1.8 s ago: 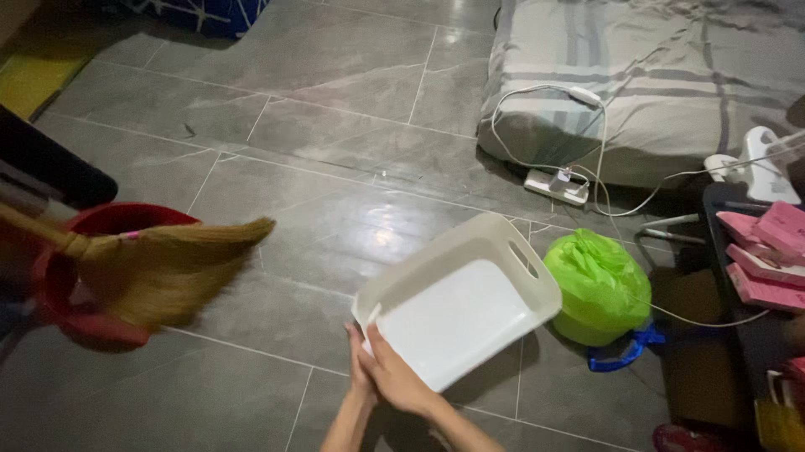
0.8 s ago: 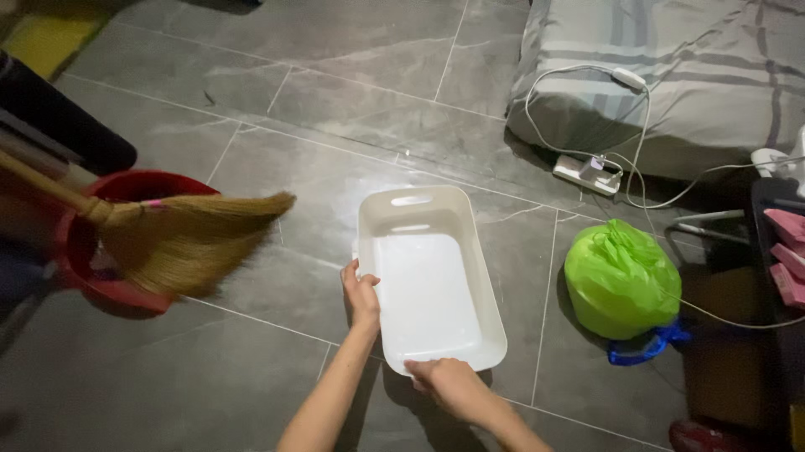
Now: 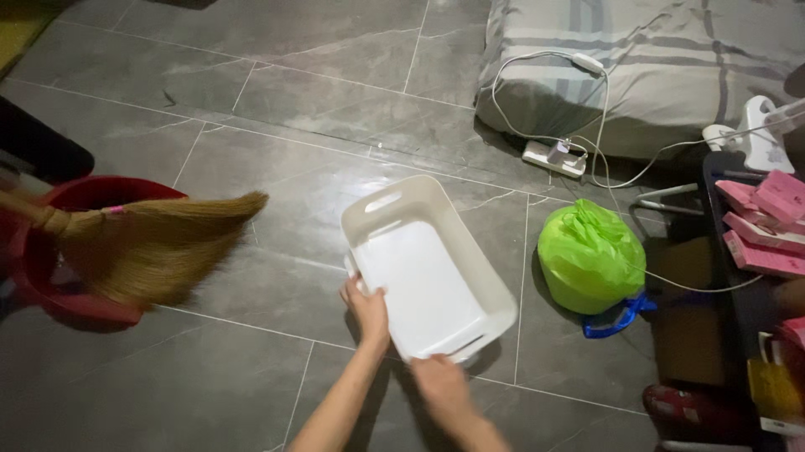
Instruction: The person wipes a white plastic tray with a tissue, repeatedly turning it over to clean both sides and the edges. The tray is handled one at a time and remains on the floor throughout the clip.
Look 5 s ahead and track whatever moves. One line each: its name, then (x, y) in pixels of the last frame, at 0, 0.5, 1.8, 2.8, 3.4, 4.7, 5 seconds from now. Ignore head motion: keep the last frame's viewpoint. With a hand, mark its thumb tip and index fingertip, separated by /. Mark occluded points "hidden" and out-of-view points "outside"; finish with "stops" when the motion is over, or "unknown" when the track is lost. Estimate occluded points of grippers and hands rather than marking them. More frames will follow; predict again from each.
white plastic tray: (425, 271) (453, 294) (441, 256) (446, 263) (468, 260) (448, 240) (446, 238)
white tissue: (460, 360) (528, 354) (454, 314) (511, 302) hidden (430, 318) (416, 307)
white tissue: (351, 265) (361, 246) (344, 226) (357, 316) (373, 325) (390, 323) (384, 324)
left hand: (379, 285)/(357, 277) (371, 270)/(371, 257) (355, 252)/(357, 236) (365, 284)/(362, 281) (382, 283)/(380, 287) (377, 279)/(372, 273) (373, 283)/(369, 276)
right hand: (422, 380)/(415, 365) (537, 374)/(524, 361) (461, 315)/(449, 308) (504, 333)/(504, 301) (392, 327)/(387, 315) (440, 317)/(442, 318) (429, 318)/(424, 314)

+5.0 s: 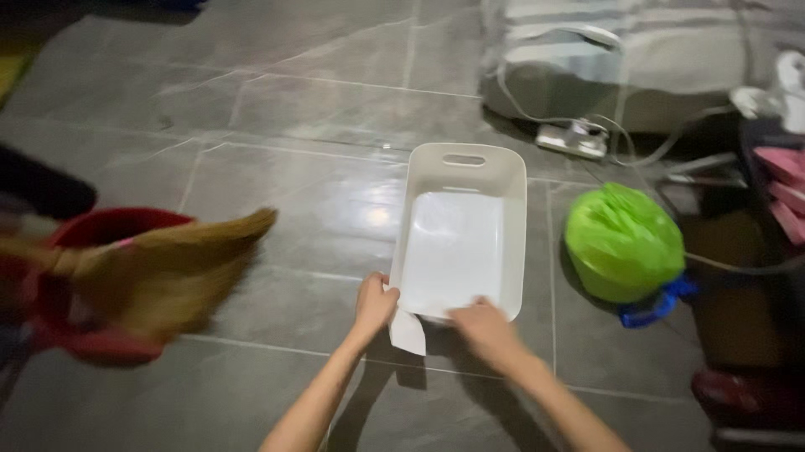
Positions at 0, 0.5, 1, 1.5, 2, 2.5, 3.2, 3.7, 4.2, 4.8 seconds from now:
white plastic tray: (460, 235) (455, 237) (466, 249) (483, 283) (469, 279) (464, 329) (430, 328) (442, 315) (439, 316) (446, 320)
white tissue: (443, 315) (414, 314) (412, 323) (413, 352) (432, 308) (372, 282) (493, 245) (548, 249) (516, 269) (481, 291)
white tissue: (406, 331) (404, 330) (395, 330) (376, 335) (369, 326) (357, 329) (338, 269) (349, 266) (363, 268) (365, 274)
left hand: (390, 290)/(384, 283) (390, 299)/(385, 290) (392, 295)/(387, 284) (381, 295)/(387, 283) (379, 304)/(384, 288) (363, 293)/(365, 288) (345, 285)/(344, 283) (361, 294)/(352, 278) (340, 310)/(361, 282) (348, 307)/(360, 289)
right hand: (458, 325)/(452, 322) (421, 325)/(425, 322) (412, 321)/(415, 318) (424, 350)/(421, 347) (431, 306)/(428, 302) (391, 287)/(378, 279) (505, 238)/(516, 245) (560, 282)/(558, 257) (411, 322)/(402, 296) (440, 343)/(441, 309)

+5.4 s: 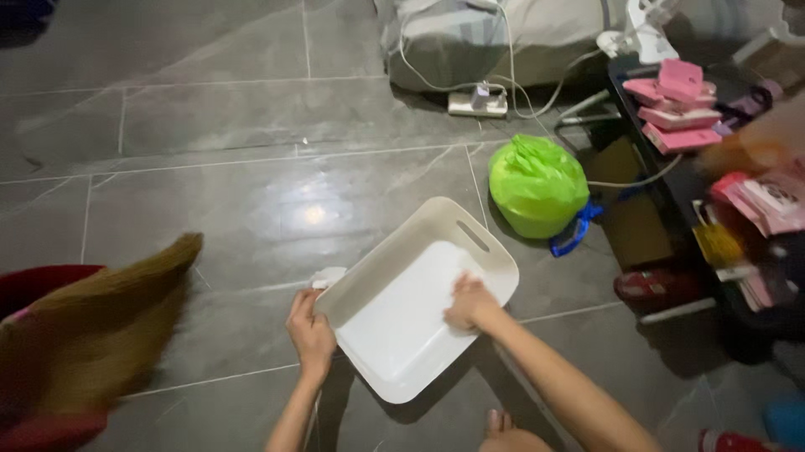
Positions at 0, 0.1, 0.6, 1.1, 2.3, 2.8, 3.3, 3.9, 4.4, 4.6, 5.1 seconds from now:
white plastic tray: (415, 299) (410, 305) (414, 307) (405, 301) (384, 266) (389, 266) (393, 269) (383, 266) (394, 264) stops
white tissue: (462, 279) (445, 293) (452, 292) (402, 342) hidden hidden hidden hidden hidden hidden hidden
white tissue: (328, 277) (325, 281) (330, 282) (317, 276) (310, 292) (324, 293) (323, 293) (299, 281) (318, 296) (318, 297) (316, 289)
left hand: (316, 318)/(322, 294) (316, 319)/(324, 296) (319, 317)/(326, 293) (307, 314)/(312, 291) (313, 322)/(316, 309) (325, 333)/(325, 319) (325, 334)/(327, 318) (307, 318)/(313, 301) (335, 326)/(329, 315) (334, 329)/(331, 315) (329, 325)/(329, 308)
right hand: (447, 322)/(457, 292) (437, 328)/(443, 297) (449, 324)/(454, 289) (387, 367)/(392, 359) (402, 351)/(415, 342) (386, 325)/(390, 272) (379, 335)/(382, 285) (344, 406)/(328, 326) (354, 408)/(345, 340) (383, 358)/(393, 299) (373, 351)/(379, 297)

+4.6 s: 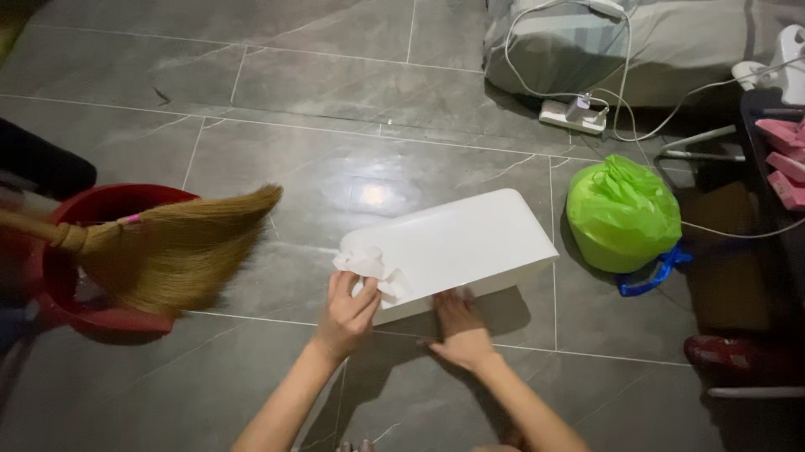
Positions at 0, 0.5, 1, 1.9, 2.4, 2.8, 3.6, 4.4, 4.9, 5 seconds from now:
white plastic tray: (449, 254) (447, 255) (442, 249) (438, 250) (438, 247) (424, 244) (428, 257) (444, 256) stops
white tissue: hidden hidden hidden hidden hidden hidden (418, 317) (537, 331) (528, 323) (527, 302)
white tissue: (369, 267) (368, 260) (366, 256) (364, 246) (361, 230) (349, 196) (339, 238) (389, 246) (372, 257) (370, 266)
left hand: (377, 302)/(377, 288) (373, 296)/(376, 280) (377, 292)/(376, 282) (378, 273)/(375, 271) (361, 263)/(369, 255) (333, 235)/(351, 211) (342, 258)/(337, 239) (382, 259)/(389, 241) (367, 262)/(374, 246) (360, 262)/(370, 253)
right hand: (416, 342)/(437, 288) (408, 333)/(423, 282) (413, 328)/(432, 272) (423, 348)/(432, 274) (418, 311)/(438, 256) (406, 314)/(419, 279) (471, 291)/(429, 310) (552, 326)/(549, 307) (535, 332)/(529, 315) (536, 318)/(533, 300)

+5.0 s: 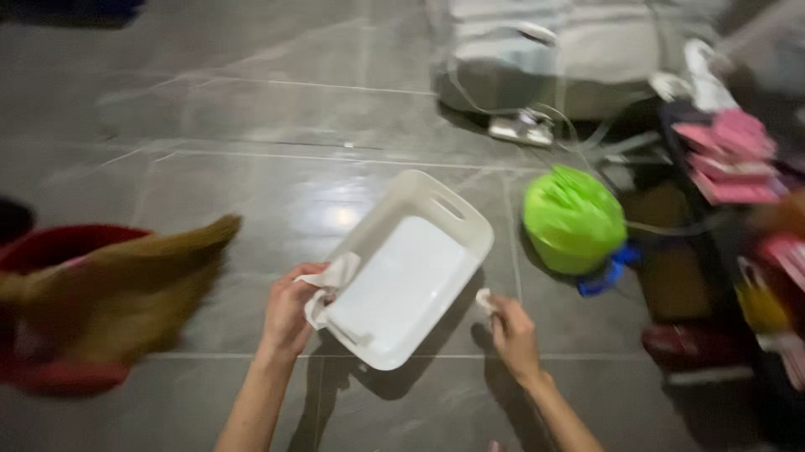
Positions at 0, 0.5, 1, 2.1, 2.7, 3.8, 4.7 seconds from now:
white plastic tray: (400, 270) (400, 270) (400, 270) (400, 270) (400, 270) (413, 208) (423, 256)
white tissue: (484, 300) (511, 273) outside hidden hidden hidden hidden
white tissue: (327, 284) (302, 301) outside outside (610, 215) (425, 188) (441, 241)
left hand: (317, 281)/(326, 271) (300, 305)/(316, 279) outside outside (477, 202)/(466, 160) (339, 236)/(355, 210) (356, 235)/(368, 218)
right hand: (494, 315)/(489, 298) (523, 265)/(511, 262) outside outside (612, 236)/(615, 226) (418, 210)/(405, 203) (447, 248)/(437, 236)

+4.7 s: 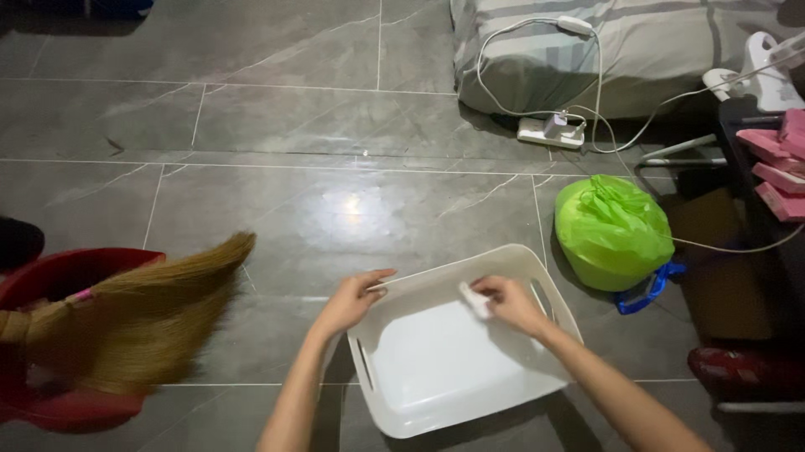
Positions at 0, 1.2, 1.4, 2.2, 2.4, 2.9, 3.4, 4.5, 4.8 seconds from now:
white plastic tray: (460, 342) (495, 283) (459, 271) (407, 282) (422, 286) (392, 278) (395, 286) (420, 285) (434, 299)
white tissue: (475, 299) (393, 346) (394, 315) (437, 328) (402, 334) (386, 368) (390, 376) (379, 340) (461, 339)
left hand: (380, 293)/(394, 273) (363, 336)/(367, 317) (356, 340)/(353, 321) (363, 328)/(368, 303) (366, 336)/(372, 315) (360, 336)/(363, 318) (360, 332)/(363, 313) (365, 326)/(372, 308) (368, 334)/(375, 302)
right hand: (482, 309)/(471, 292) (402, 387)/(406, 329) (399, 380)/(381, 330) (435, 342)/(428, 336) (411, 353)/(394, 337) (406, 401)/(388, 365) (422, 438)/(394, 383) (397, 366)/(375, 359) (448, 364)/(467, 368)

